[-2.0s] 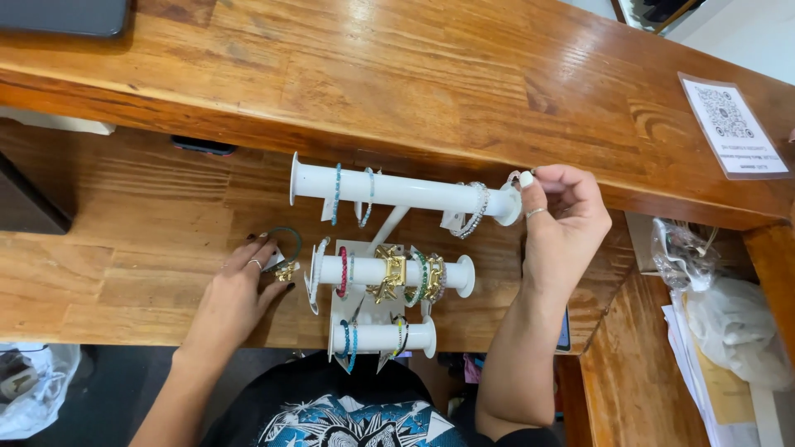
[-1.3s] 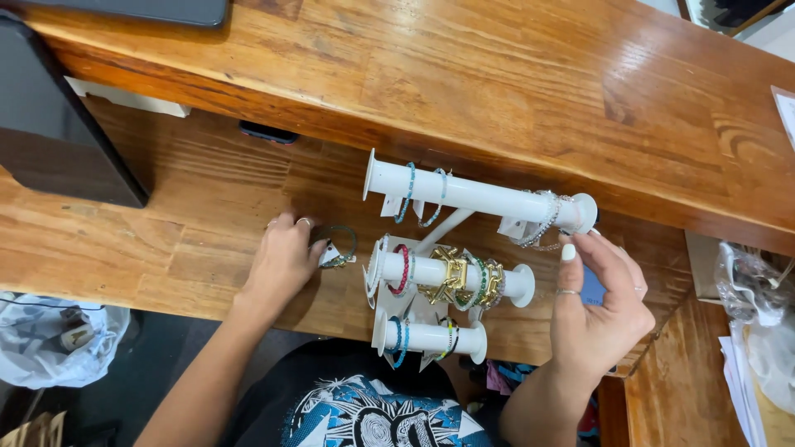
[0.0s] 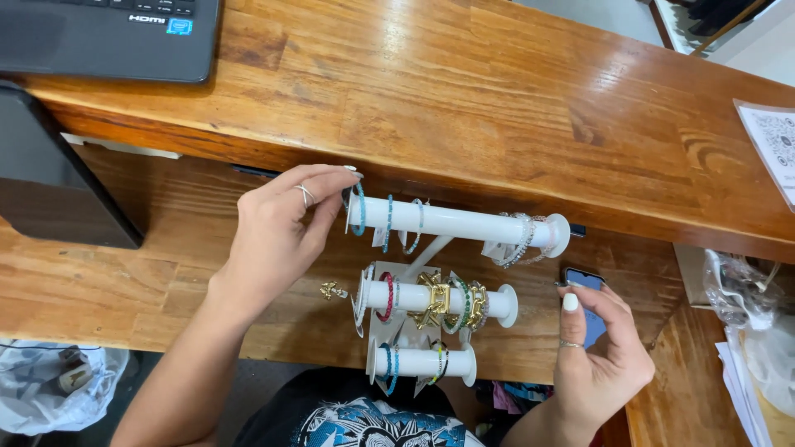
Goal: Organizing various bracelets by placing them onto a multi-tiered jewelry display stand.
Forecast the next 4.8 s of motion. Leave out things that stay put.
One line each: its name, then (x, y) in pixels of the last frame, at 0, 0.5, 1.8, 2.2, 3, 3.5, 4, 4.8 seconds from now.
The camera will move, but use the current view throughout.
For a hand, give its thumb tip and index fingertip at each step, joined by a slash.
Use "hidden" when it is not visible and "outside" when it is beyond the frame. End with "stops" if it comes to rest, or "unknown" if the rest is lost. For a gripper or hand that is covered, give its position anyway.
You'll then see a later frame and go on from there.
thin gold charm bracelet: (332, 291) hidden hidden (324, 304) (354, 341) (316, 232) (358, 244) (356, 212)
thin blue beaded bracelet: (388, 223) (393, 225) (429, 223) stops
left hand: (336, 191)/(354, 179) (385, 228)/(390, 201) (335, 280)/(332, 280) (329, 282)/(325, 281) (358, 325)/(362, 320) (290, 229)/(326, 216) (323, 194)/(342, 186) (341, 193)/(359, 154)
right hand: (572, 295)/(573, 292) (563, 290)/(562, 288) (541, 332)/(540, 329) (455, 343)/(455, 328) (410, 336)/(413, 325) (442, 340)/(443, 320) (512, 336)/(511, 327) (470, 300)/(475, 272)

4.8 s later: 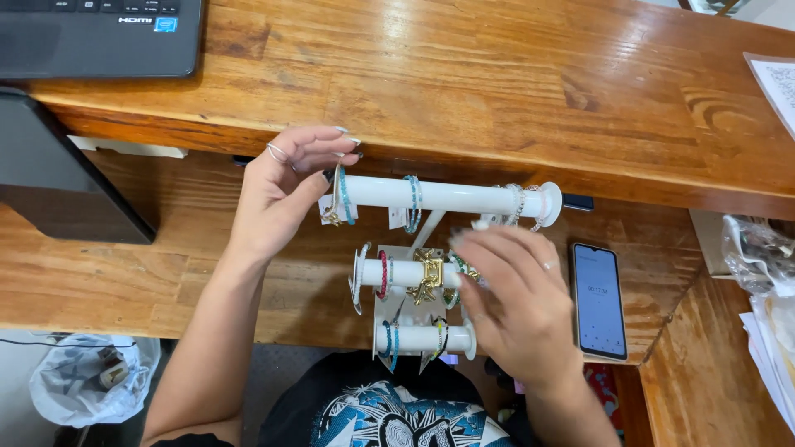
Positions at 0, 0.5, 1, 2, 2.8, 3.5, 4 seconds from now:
turquoise beaded bracelet: (345, 196) (361, 190) (416, 205) hidden hidden hidden (419, 199)
thin gold charm bracelet: (334, 196) (331, 196) (336, 187) (335, 187) (341, 194) (356, 204) (353, 199)
left hand: (323, 180)/(336, 139) (331, 178)/(349, 112) (324, 195)/(327, 131) (318, 205)/(312, 167) (344, 220)/(345, 214) (344, 230)/(339, 221) (354, 220)/(349, 205)
right hand: (452, 277)/(456, 249) (378, 205)/(375, 205) (405, 221)/(405, 215) (365, 197)/(369, 203) (385, 206)/(382, 207) (404, 212)/(398, 216) (431, 207)/(414, 189)

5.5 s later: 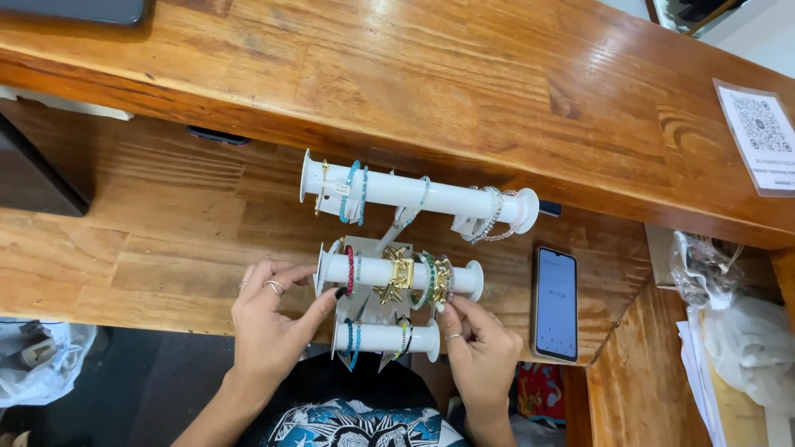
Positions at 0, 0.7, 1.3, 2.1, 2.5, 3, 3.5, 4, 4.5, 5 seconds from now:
white pearl bracelet: (325, 267) (316, 280) (316, 283) (302, 270) (296, 263) stops
thin silvery bracelet: (445, 283) (469, 275) hidden hidden hidden hidden hidden hidden hidden hidden
dark beaded bracelet: (409, 338) (409, 338) (409, 338) (409, 338) (409, 338) (409, 338) (402, 348) (438, 342) hidden hidden
left hand: (334, 293)/(317, 270) (334, 289)/(319, 280) (284, 269)/(291, 278) (309, 251)/(316, 250) (268, 249)/(254, 223) (355, 382)/(336, 339) (357, 350)/(362, 325) (346, 342)/(353, 323) (338, 351)/(359, 325) (341, 356)/(318, 333)
right hand: (442, 309)/(448, 298) (482, 271)/(481, 262) (456, 273)/(456, 261) (464, 286)/(467, 268) (459, 347)/(455, 332) (404, 369)/(448, 314) (398, 370)/(441, 321) (466, 346)/(494, 325) (458, 297)/(464, 285) (447, 362)/(442, 350)

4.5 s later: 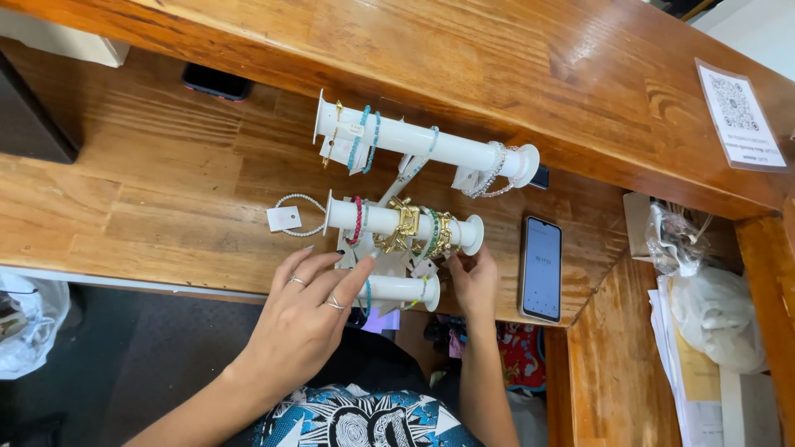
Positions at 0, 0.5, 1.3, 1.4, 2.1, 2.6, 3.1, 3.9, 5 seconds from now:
yellow-green beaded bracelet: (420, 294) (420, 294) (431, 297) (438, 297) hidden hidden hidden hidden hidden
dark teal beaded bracelet: hidden hidden (333, 276) (320, 263) (290, 223) (290, 216) stops
sky blue beaded bracelet: (368, 298) (368, 298) (368, 298) (368, 298) (368, 298) (376, 283) (376, 283) (336, 265) hidden
thin pale green and gold bracelet: hidden hidden hidden hidden hidden (445, 241) (487, 239) hidden hidden
left hand: (346, 290)/(370, 261) (351, 292)/(334, 261) (318, 270)/(298, 231) (314, 254)/(294, 218) (293, 224)/(289, 216) (376, 293)/(388, 285) (368, 293)/(370, 279) (316, 277)/(313, 258) (346, 236)/(344, 221)
right hand: (452, 258)/(458, 247) (443, 313)/(438, 303) (425, 318)/(424, 304) (440, 310)/(438, 305) (455, 256)/(455, 258) (441, 267)/(434, 258) (488, 259)/(489, 257) (461, 250)/(469, 229) (463, 241)/(465, 237)

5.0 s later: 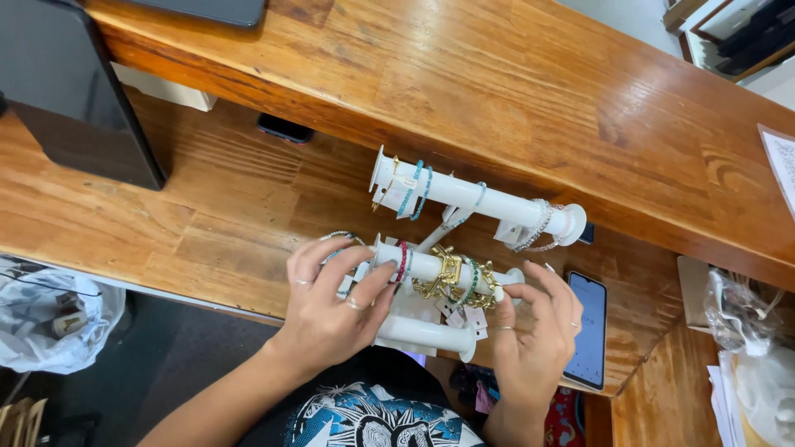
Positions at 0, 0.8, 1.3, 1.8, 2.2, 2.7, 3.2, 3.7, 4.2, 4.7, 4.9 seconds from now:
gold chain-link bracelet: (487, 286) (517, 294) hidden hidden hidden hidden hidden hidden hidden (477, 288) (477, 288)
red beaded bracelet: (400, 263) (404, 257) (385, 252) (353, 247) (343, 251) stops
green beaded bracelet: (470, 282) (470, 282) (470, 282) (470, 282) (472, 279) (498, 289) (501, 275) hidden hidden hidden hidden
thin pale aqua bracelet: (409, 266) (409, 266) (409, 266) (409, 266) (409, 266) (409, 266) (402, 267) (369, 258) (352, 247) (334, 237) (334, 237)
thin clear beaded bracelet: hidden hidden hidden hidden (468, 279) (468, 279) (468, 279) (468, 279) (468, 279) (477, 284) (484, 285)
left hand: (390, 280)/(390, 267) (395, 261)/(397, 239) (371, 247)/(349, 215) (348, 245)/(333, 229) (322, 241)/(321, 225) (383, 303)/(376, 298) (398, 304)/(395, 294) (365, 253)/(357, 271) (343, 245)/(345, 257) (418, 322)/(393, 282) (454, 316)/(439, 266)
right hand: (503, 296)/(505, 291) (548, 295)/(545, 292) (490, 277)/(501, 276) (494, 315)/(501, 308) (470, 306)/(480, 298) (513, 309)/(518, 308) (505, 288)/(503, 282) (494, 300)/(505, 276) (516, 337)/(515, 337) (477, 313)/(477, 312) (484, 311)/(488, 309)

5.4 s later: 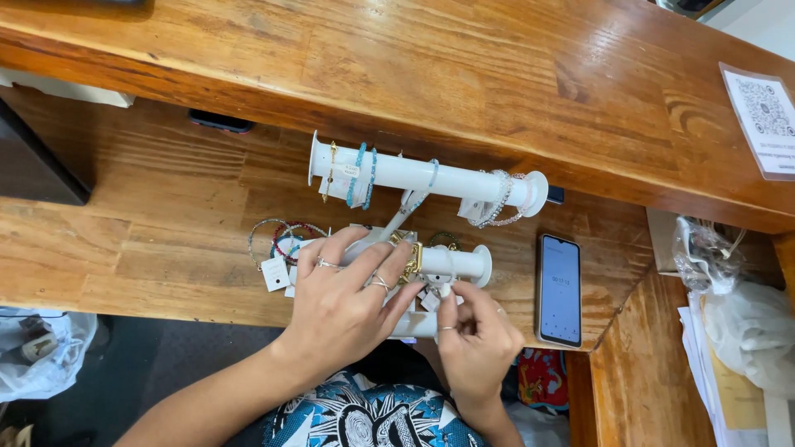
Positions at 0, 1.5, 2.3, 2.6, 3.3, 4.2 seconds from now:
pale pink crystal bracelet: (513, 201) (513, 201) (507, 203) (538, 200) hidden hidden
thin gold charm bracelet: (329, 170) (329, 170) (329, 170) (332, 170) (294, 155) hidden
silver rhinestone bracelet: (496, 199) (496, 199) (496, 199) (496, 199) (496, 199) (516, 202)
chunky gold bracelet: (410, 260) (312, 246) (305, 244) stops
left hand: (423, 276)/(409, 242) (286, 248)/(284, 230) (315, 206)/(312, 184) (333, 205)/(326, 195) (278, 130)/(282, 142) (300, 211)/(306, 202)
right hand: (448, 291)/(450, 288) (490, 270)/(490, 260) (501, 224)/(508, 221) (553, 216)/(555, 211) (524, 225)/(515, 218) (523, 217)/(525, 219)

